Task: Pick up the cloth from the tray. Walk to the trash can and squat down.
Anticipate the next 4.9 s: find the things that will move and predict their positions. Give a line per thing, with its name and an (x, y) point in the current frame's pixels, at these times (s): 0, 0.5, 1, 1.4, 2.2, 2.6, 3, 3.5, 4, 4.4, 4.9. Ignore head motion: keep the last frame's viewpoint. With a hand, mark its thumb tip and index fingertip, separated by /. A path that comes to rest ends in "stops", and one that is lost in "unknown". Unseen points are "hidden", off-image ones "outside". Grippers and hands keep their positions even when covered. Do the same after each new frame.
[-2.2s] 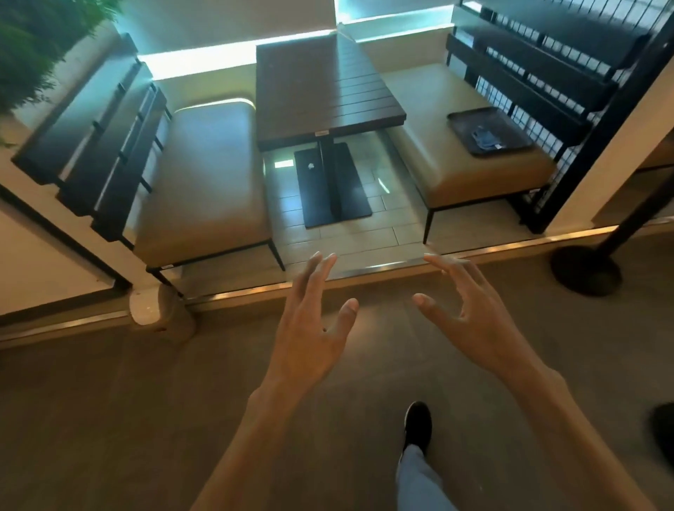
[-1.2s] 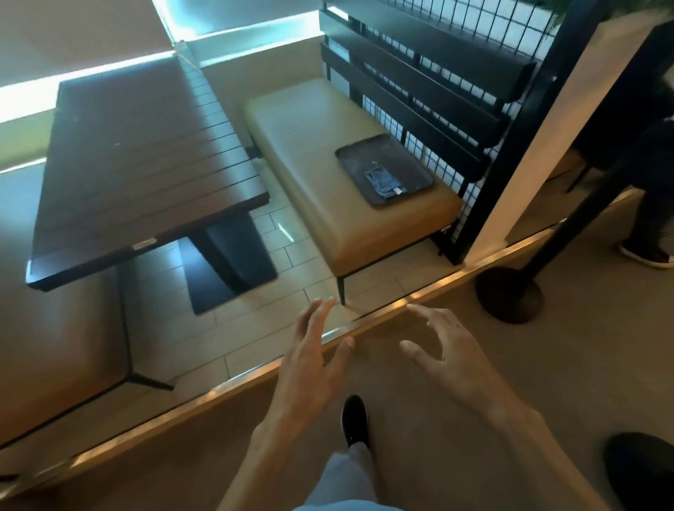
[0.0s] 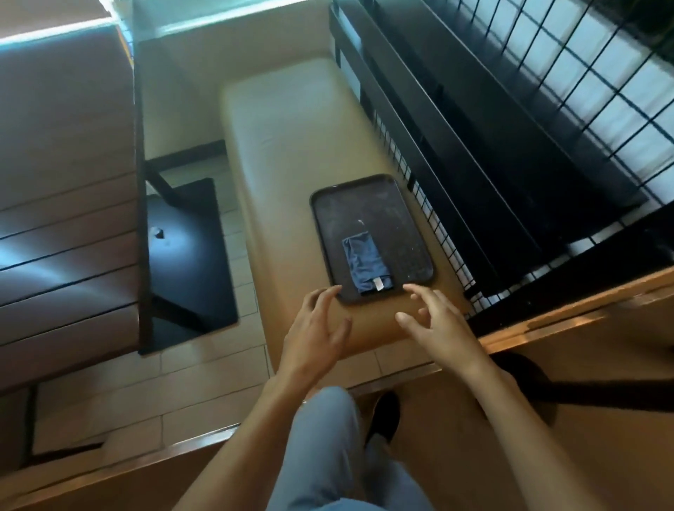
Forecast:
blue cloth: (366, 262) (366, 262) (367, 259) (368, 263) (363, 241) (336, 270) (248, 356) outside outside outside outside
left hand: (350, 314)/(339, 282) (355, 236)/(348, 224) (352, 233)/(348, 229) (353, 241)/(350, 240) (350, 236)/(351, 228) (319, 259)/(309, 242) (221, 343)/(217, 325) outside outside outside outside
right hand: (399, 313)/(404, 282) (387, 244)/(388, 231) (370, 230)/(366, 224) (366, 241)/(366, 235) (372, 236)/(370, 231) (341, 252)/(336, 245) (245, 331)/(241, 321) outside outside outside outside

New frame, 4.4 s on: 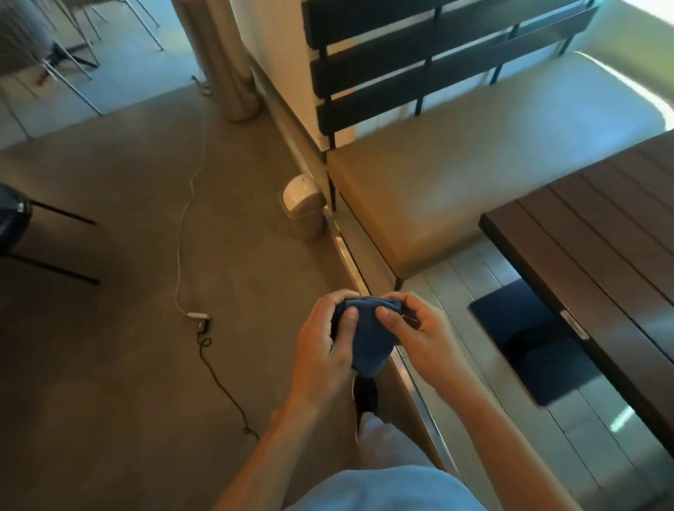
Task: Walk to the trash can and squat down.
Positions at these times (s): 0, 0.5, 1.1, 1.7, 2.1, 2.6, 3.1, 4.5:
blue cloth: (370, 332) (311, 211) (223, 134) (224, 86) (230, 66) (211, 62) (186, 66) (196, 95)
left hand: (358, 309)/(362, 297) (296, 187)/(301, 179) (215, 117)/(220, 110) (217, 70)/(220, 64) (227, 56)/(230, 49) (215, 51)/(219, 43) (188, 54)/(194, 51) (198, 86)/(201, 85)
right hand: (378, 312)/(376, 303) (318, 189)/(315, 182) (229, 116)/(229, 113) (231, 76)/(233, 77) (235, 55)/(238, 57) (219, 61)/(223, 60) (194, 66)/(199, 66) (202, 92)/(206, 94)

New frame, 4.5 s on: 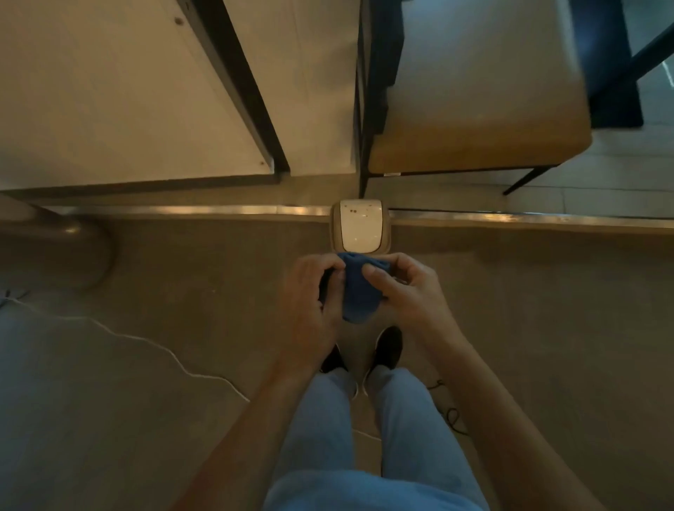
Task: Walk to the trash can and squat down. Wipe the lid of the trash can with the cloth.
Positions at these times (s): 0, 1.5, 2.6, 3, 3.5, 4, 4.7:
blue cloth: (358, 287) (351, 256) (349, 241) (346, 234) (339, 231) (337, 230) (336, 220)
left hand: (339, 273)/(340, 266) (354, 254)/(348, 245) (347, 236)/(342, 229) (344, 224)/(338, 217) (333, 218)/(331, 208) (335, 216)/(329, 206) (341, 204)/(343, 197)
right hand: (370, 269)/(367, 265) (359, 248)/(356, 242) (355, 229)/(353, 225) (372, 206)/(370, 202) stops

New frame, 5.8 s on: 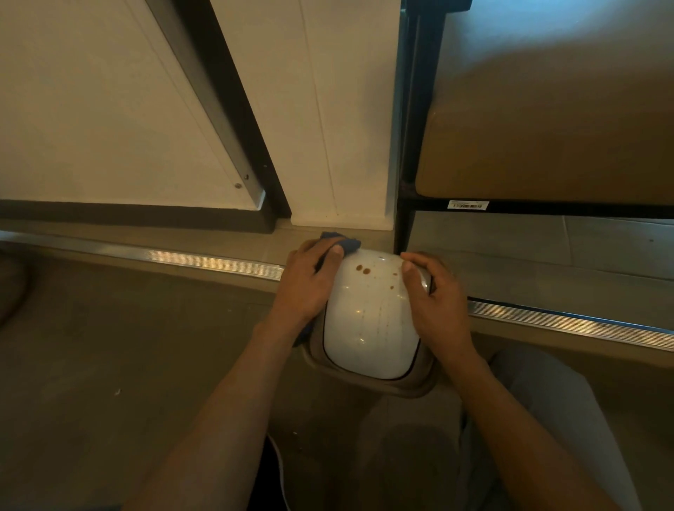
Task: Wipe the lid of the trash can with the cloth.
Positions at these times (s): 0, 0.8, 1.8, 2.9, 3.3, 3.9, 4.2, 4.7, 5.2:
blue cloth: (324, 266) (330, 279) (332, 264) (343, 254) (338, 262) (343, 253) (330, 301) (337, 308) (335, 308)
left hand: (336, 246)/(349, 240) (336, 276)/(347, 259) (337, 253)/(345, 242) (354, 246)/(360, 237) (340, 258)/(346, 241) (345, 250)/(351, 237) (335, 313)/(332, 283) (337, 282)/(325, 263) (323, 280)/(320, 260)

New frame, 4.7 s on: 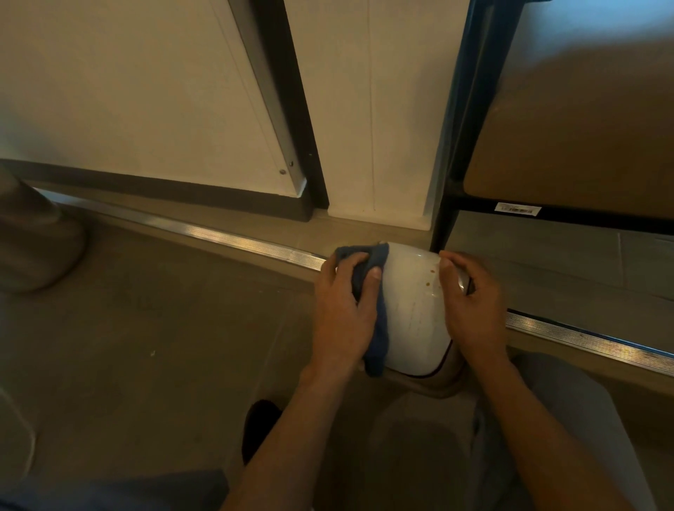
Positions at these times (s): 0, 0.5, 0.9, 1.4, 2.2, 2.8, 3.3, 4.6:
blue cloth: (371, 297) (368, 298) (376, 275) (382, 271) (386, 255) (395, 252) (383, 249) (366, 307)
left hand: (374, 271)/(364, 251) (359, 268)/(357, 249) (384, 279)/(386, 256) (391, 275)/(397, 253) (384, 249)/(388, 232) (399, 250)/(406, 234) (379, 245)/(385, 230) (364, 278)/(362, 260)

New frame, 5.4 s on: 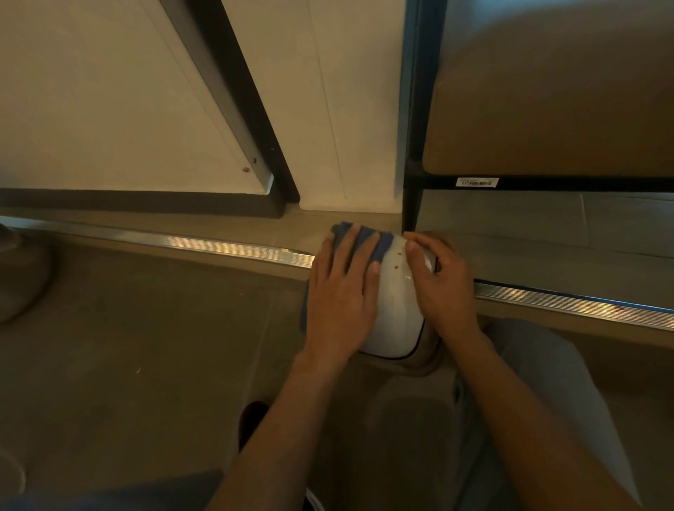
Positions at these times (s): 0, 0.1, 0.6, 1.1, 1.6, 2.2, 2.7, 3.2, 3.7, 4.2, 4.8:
blue cloth: (351, 263) (346, 271) (354, 276) (351, 277) (350, 277) (355, 278) (354, 278) (345, 285) (343, 294) (351, 264) (337, 315)
left hand: (371, 266)/(368, 236) (358, 282)/(353, 248) (367, 231)/(373, 226) (363, 219)/(379, 217) (356, 219)/(366, 217) (370, 232)/(379, 225) (356, 218)/(360, 218) (334, 227)/(339, 223) (339, 262)/(329, 240) (375, 262)/(370, 236) (333, 316)/(320, 286)

